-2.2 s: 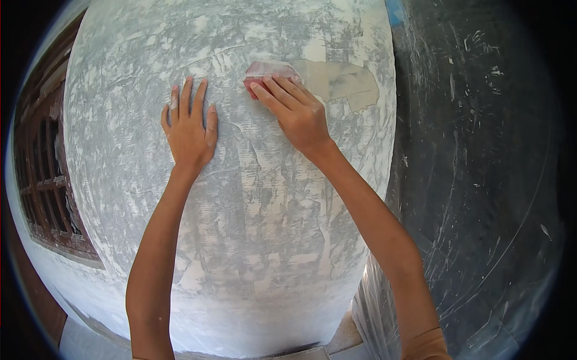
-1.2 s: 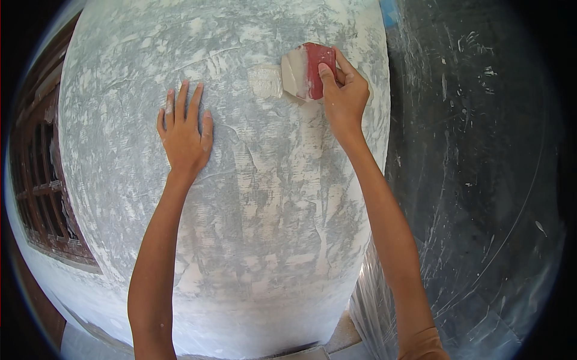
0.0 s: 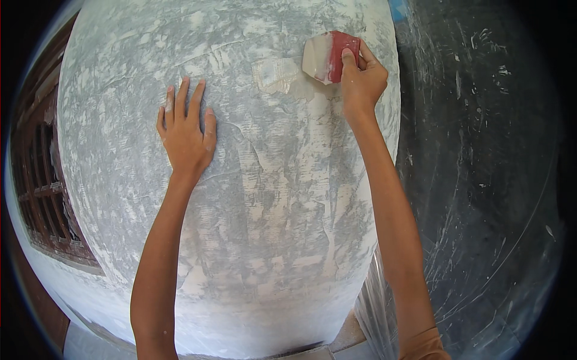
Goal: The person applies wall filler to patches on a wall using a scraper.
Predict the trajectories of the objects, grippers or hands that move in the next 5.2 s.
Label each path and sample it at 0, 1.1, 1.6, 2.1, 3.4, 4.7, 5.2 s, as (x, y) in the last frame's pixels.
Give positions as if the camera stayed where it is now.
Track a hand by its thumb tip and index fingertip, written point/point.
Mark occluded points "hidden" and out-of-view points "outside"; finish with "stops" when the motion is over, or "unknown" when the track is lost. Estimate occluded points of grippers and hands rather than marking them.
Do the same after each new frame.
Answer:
red plastic scraper: (330, 58) (348, 79) (350, 77) (331, 67) (349, 81) (328, 76) (347, 82)
right hand: (338, 50)/(348, 40) (359, 71)/(367, 61) (364, 71)/(371, 59) (346, 60)/(354, 49) (363, 76)/(370, 66) (345, 68)/(350, 55) (361, 76)/(367, 63)

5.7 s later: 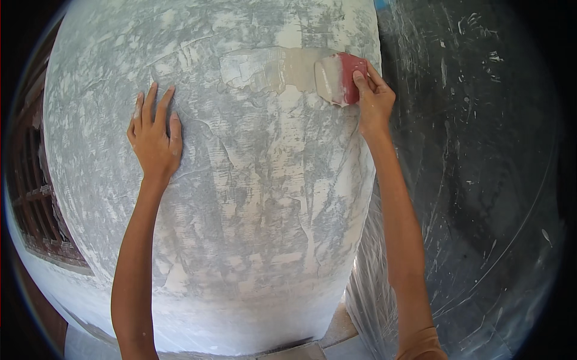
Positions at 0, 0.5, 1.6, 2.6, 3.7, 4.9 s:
red plastic scraper: (340, 79) (273, 61) (287, 72) (254, 68) (249, 59) (262, 58)
right hand: (356, 73)/(362, 62) (290, 49)/(299, 34) (303, 64)/(312, 49) (277, 56)/(286, 43) (264, 45)/(273, 31) (279, 45)/(288, 34)

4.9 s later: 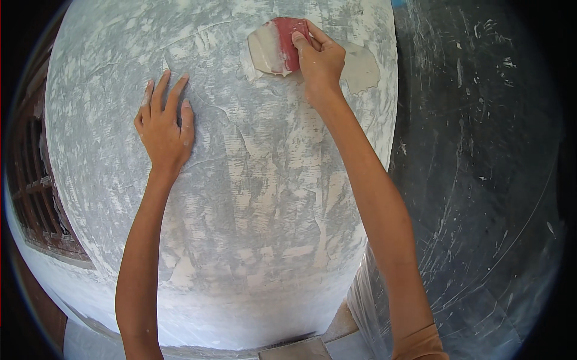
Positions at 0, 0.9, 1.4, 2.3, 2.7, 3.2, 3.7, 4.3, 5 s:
red plastic scraper: (277, 47) (321, 49) (361, 58) (335, 66) (275, 65) (305, 52) (273, 44) (292, 34) (279, 47)
right hand: (295, 35)/(303, 25) (341, 40)/(348, 30) (376, 53)/(384, 46) (352, 61)/(359, 50) (295, 54)/(303, 41) (323, 42)/(331, 32) (293, 32)/(302, 20) (304, 23)/(312, 12) (298, 35)/(306, 23)

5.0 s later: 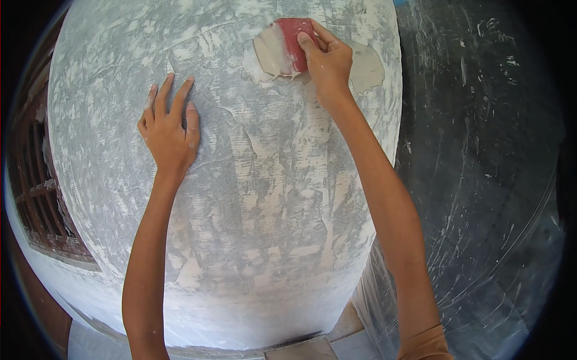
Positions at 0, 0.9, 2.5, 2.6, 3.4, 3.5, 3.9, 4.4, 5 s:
red plastic scraper: (282, 48) (267, 62) (292, 349) (293, 355) outside outside outside outside (285, 348)
left hand: (190, 106)/(190, 80) (185, 108)/(187, 82) outside/(239, 355) outside outside outside outside outside (232, 354)/(234, 347)
right hand: (301, 36)/(308, 23) (290, 47)/(296, 35) (297, 347)/(294, 343) (297, 352)/(294, 348) outside outside outside outside (293, 344)/(290, 340)

